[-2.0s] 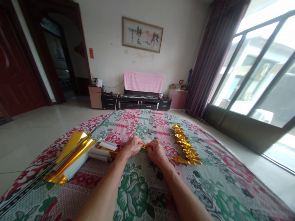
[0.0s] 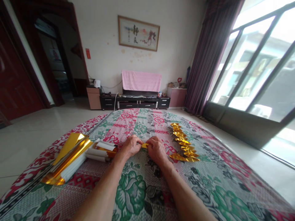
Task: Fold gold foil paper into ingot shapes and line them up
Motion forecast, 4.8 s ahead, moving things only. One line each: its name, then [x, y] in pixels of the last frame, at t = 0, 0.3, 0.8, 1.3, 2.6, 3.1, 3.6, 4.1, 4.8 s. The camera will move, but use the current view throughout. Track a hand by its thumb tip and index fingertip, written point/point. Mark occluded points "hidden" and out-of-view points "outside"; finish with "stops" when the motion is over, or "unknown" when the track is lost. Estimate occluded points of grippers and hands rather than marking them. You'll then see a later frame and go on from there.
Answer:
right hand: [150, 145]/[145, 145] [147, 146]/[145, 147] [146, 148]/[143, 148] [149, 152]/[144, 149] [146, 148]/[142, 148] [144, 149]/[142, 149] [148, 147]/[144, 148] stops

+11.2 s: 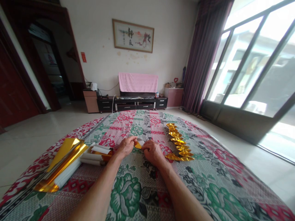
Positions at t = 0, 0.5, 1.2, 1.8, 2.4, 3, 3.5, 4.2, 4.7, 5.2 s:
left hand: [133, 142]/[138, 138] [135, 146]/[138, 138] [135, 145]/[139, 138] [136, 144]/[141, 136] [139, 144]/[141, 144] [136, 147]/[143, 147] [138, 145]/[144, 146] [139, 144]/[144, 139] stops
right hand: [147, 149]/[140, 149] [145, 150]/[139, 148] [146, 150]/[140, 150] [146, 144]/[144, 137] [148, 143]/[149, 137] [148, 143]/[148, 136] [149, 149]/[143, 140] [144, 146]/[141, 148] [144, 144]/[142, 145] [143, 144]/[142, 145]

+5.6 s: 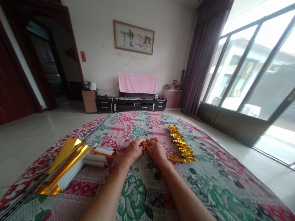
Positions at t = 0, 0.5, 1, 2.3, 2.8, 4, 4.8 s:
left hand: [142, 146]/[146, 142] [141, 147]/[145, 144] [140, 147]/[145, 147] [138, 149]/[146, 150] [142, 147]/[146, 147] [137, 146]/[142, 149] [139, 147]/[143, 149]
right hand: [146, 146]/[146, 146] [146, 145]/[146, 147] [147, 146]/[147, 148] [152, 144]/[150, 140] [155, 143]/[151, 139] [150, 146]/[145, 147] [149, 149]/[144, 151]

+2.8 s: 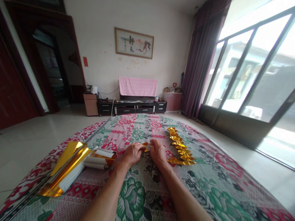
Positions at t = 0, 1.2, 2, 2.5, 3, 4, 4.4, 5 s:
right hand: [154, 146]/[150, 141] [149, 149]/[145, 150] [148, 152]/[143, 154] [146, 150]/[143, 153] [147, 149]/[146, 153] [148, 147]/[146, 151] stops

